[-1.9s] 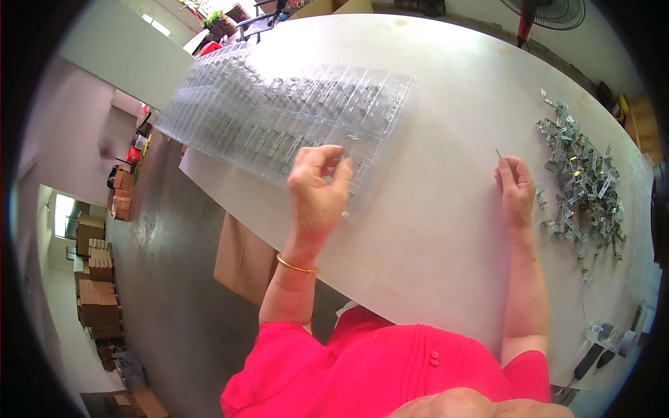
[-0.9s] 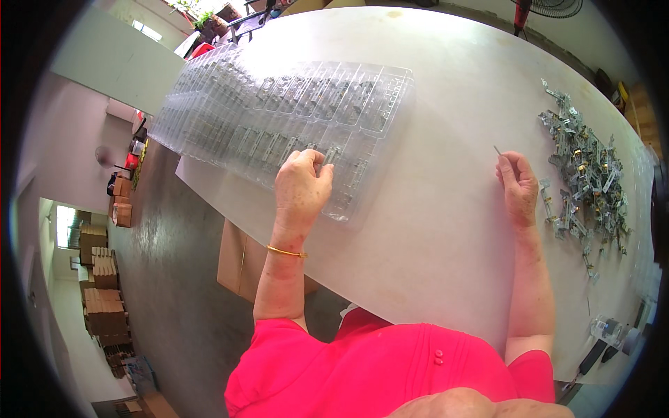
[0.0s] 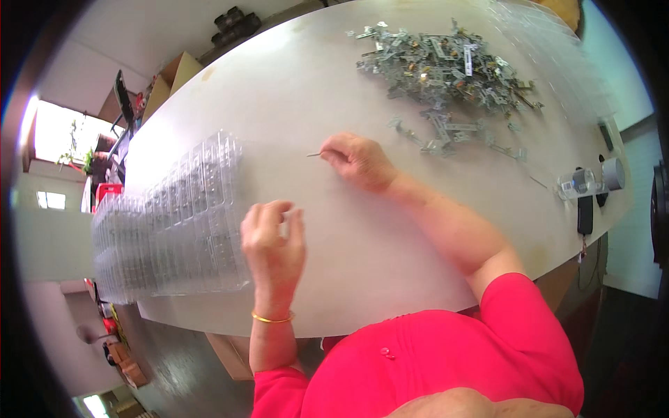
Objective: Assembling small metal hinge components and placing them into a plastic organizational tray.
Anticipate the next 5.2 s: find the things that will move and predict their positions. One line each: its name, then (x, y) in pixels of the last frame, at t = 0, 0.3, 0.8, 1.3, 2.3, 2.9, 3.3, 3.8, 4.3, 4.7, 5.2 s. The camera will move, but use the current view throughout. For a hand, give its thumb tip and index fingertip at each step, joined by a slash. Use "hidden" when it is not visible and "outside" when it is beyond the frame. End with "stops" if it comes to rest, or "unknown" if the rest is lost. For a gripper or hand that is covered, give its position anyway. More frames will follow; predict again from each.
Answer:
thin metal pin tool: (315, 156) (311, 161) (304, 164) (306, 164) (338, 123) (335, 137) (331, 137) (341, 137) (346, 125) (335, 135) (333, 137)
small metal hinge bracket: (411, 136) (411, 136) (413, 145) (404, 121) (301, 147) (311, 148) (312, 150) (328, 152) (316, 152) (309, 151) (309, 150)
left hand: (291, 213)/(285, 210) (381, 153)/(384, 143) (397, 145)/(405, 138) (397, 133)/(393, 131) (316, 153)/(312, 141) (322, 159)/(310, 142) (321, 161)/(312, 142) (333, 162)/(327, 142) (325, 158)/(317, 144) stops
right hand: (326, 153)/(327, 150) (324, 166)/(319, 160) (320, 164)/(319, 162) (332, 158)/(330, 156) (345, 129)/(343, 128) (342, 142)/(341, 143) (342, 141)/(342, 138) (348, 140)/(348, 140) (350, 132)/(350, 130) (343, 139)/(343, 140) (341, 143)/(343, 144)

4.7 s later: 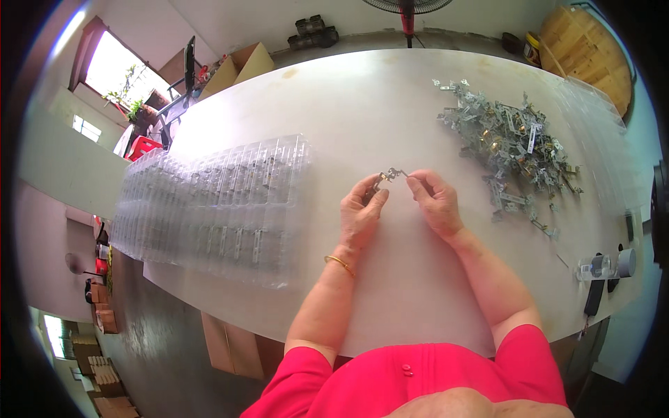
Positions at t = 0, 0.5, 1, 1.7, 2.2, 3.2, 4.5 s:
thin metal pin tool: (405, 175) (401, 175) (403, 180) (403, 178) (428, 166) (415, 173) (398, 177)
small metal hinge bracket: (378, 182) (378, 180) (382, 181) (391, 187) (400, 190) (399, 181) (379, 178)
left hand: (385, 190)/(381, 176) (384, 191)/(381, 178) (387, 195)/(381, 179) (393, 200)/(391, 182) (402, 201)/(400, 185) (388, 190)/(391, 172) (372, 184)/(377, 186)
right hand: (410, 180)/(410, 181) (408, 183)/(408, 184) (409, 185)/(410, 185) (413, 183)/(404, 184) (428, 169)/(424, 172) (421, 173)/(418, 176) (406, 184)/(401, 185)

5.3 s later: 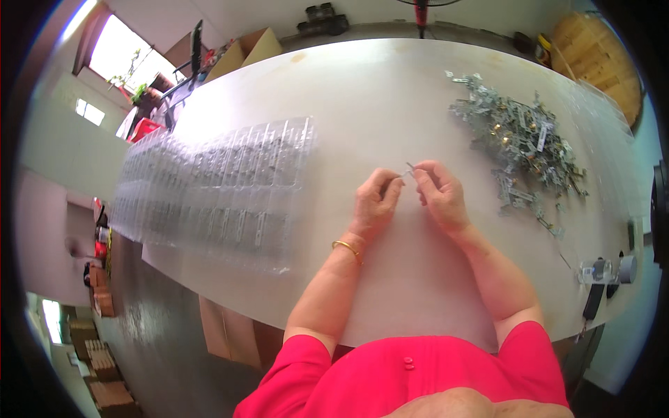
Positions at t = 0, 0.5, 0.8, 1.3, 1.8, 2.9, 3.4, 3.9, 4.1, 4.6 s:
thin metal pin tool: (410, 165) (426, 156) (412, 164) (413, 166) (408, 165) (426, 158) (431, 153) (426, 151) (413, 160) (405, 177)
small metal hinge bracket: (397, 177) (394, 166) (388, 162) (392, 165) (405, 175) (407, 183) (418, 175) (410, 163) stops
left hand: (397, 180)/(396, 180) (389, 173)/(394, 176) (381, 168)/(387, 172) (386, 171)/(391, 174) (396, 181)/(398, 181) (407, 186)/(404, 173) (407, 187)/(411, 167) (401, 182)/(404, 161) (394, 177)/(395, 155) (396, 181)/(396, 156)
right hand: (417, 173)/(414, 171) (427, 163)/(426, 165) (417, 171)/(417, 174) (417, 171)/(418, 176) (423, 172)/(415, 169) (428, 160)/(423, 162) (436, 156)/(430, 155) (431, 158)/(428, 155) (422, 167)/(418, 159) (417, 181)/(415, 177)

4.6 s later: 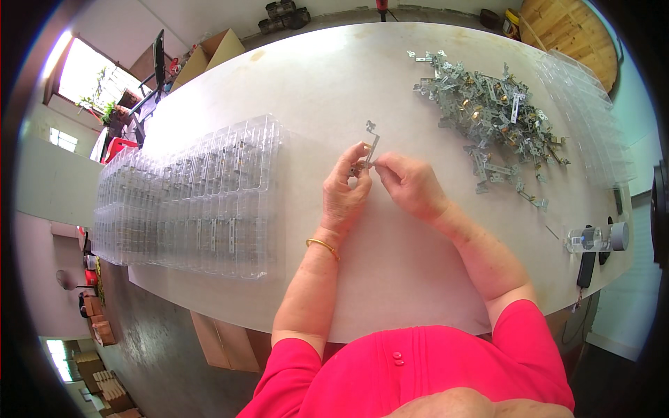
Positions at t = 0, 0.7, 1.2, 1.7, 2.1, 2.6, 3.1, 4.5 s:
thin metal pin tool: (372, 164) (391, 139) (401, 135) (405, 126) (403, 129) (399, 134) (398, 136) (351, 180)
small metal hinge bracket: (371, 149) (380, 151) (387, 157) (377, 154) (277, 197) (248, 237) (252, 229) hidden
left hand: (363, 169)/(361, 144) (370, 174)/(373, 151) (385, 173)/(378, 160) (375, 171)/(371, 163) (279, 212)/(273, 202) (250, 240)/(245, 235) (255, 240)/(249, 235) (460, 182)/(467, 178)
right hand: (384, 167)/(382, 164) (400, 140)/(396, 135) (406, 140)/(400, 137) (408, 136)/(403, 131) (407, 136)/(401, 133) (404, 142)/(398, 137) (403, 142)/(398, 138) (369, 181)/(367, 175)

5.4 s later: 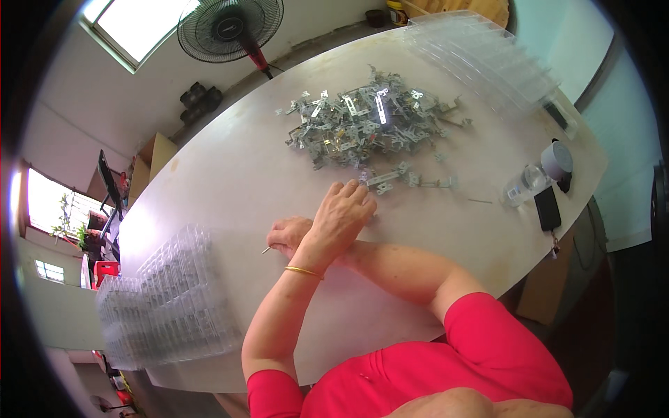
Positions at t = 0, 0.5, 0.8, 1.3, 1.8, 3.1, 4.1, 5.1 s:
thin metal pin tool: (267, 250) (264, 250) (277, 223) (272, 215) (275, 220) (278, 208) (275, 222) (285, 229)
small metal hinge bracket: (367, 190) (329, 202) (261, 224) (263, 232) (267, 231) (269, 234) (270, 231) (286, 237)
left hand: (359, 214)/(365, 208) (349, 194)/(348, 185) (250, 211)/(254, 209) (261, 229)/(262, 224) (265, 229)/(266, 226) (269, 232)/(269, 231) (271, 231)/(269, 232) (284, 237)/(282, 239)
right hand: (278, 247)/(276, 245) (312, 213)/(311, 208) (284, 222)/(284, 219) (283, 218)/(282, 217) (284, 222)/(281, 221) (284, 213)/(285, 213) (282, 225)/(285, 223) (287, 225)/(285, 230)

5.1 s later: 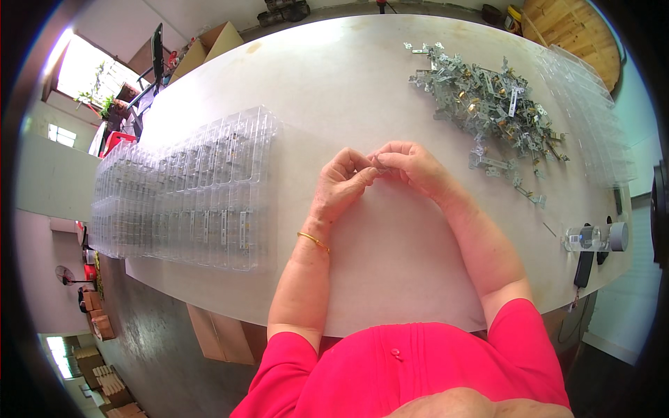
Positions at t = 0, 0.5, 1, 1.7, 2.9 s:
thin metal pin tool: (374, 160) hidden hidden hidden (360, 144)
small metal hinge bracket: (374, 169) (369, 177) (354, 171) (357, 145) (349, 150)
left hand: (374, 168)/(369, 168) (381, 176)/(375, 176) (357, 156)/(355, 160) (349, 150)/(354, 132) (350, 152)/(355, 154)
right hand: (380, 158)/(373, 161) (383, 141)/(377, 150) (377, 154)/(375, 157) (392, 132)/(387, 139) (370, 152)/(367, 153)

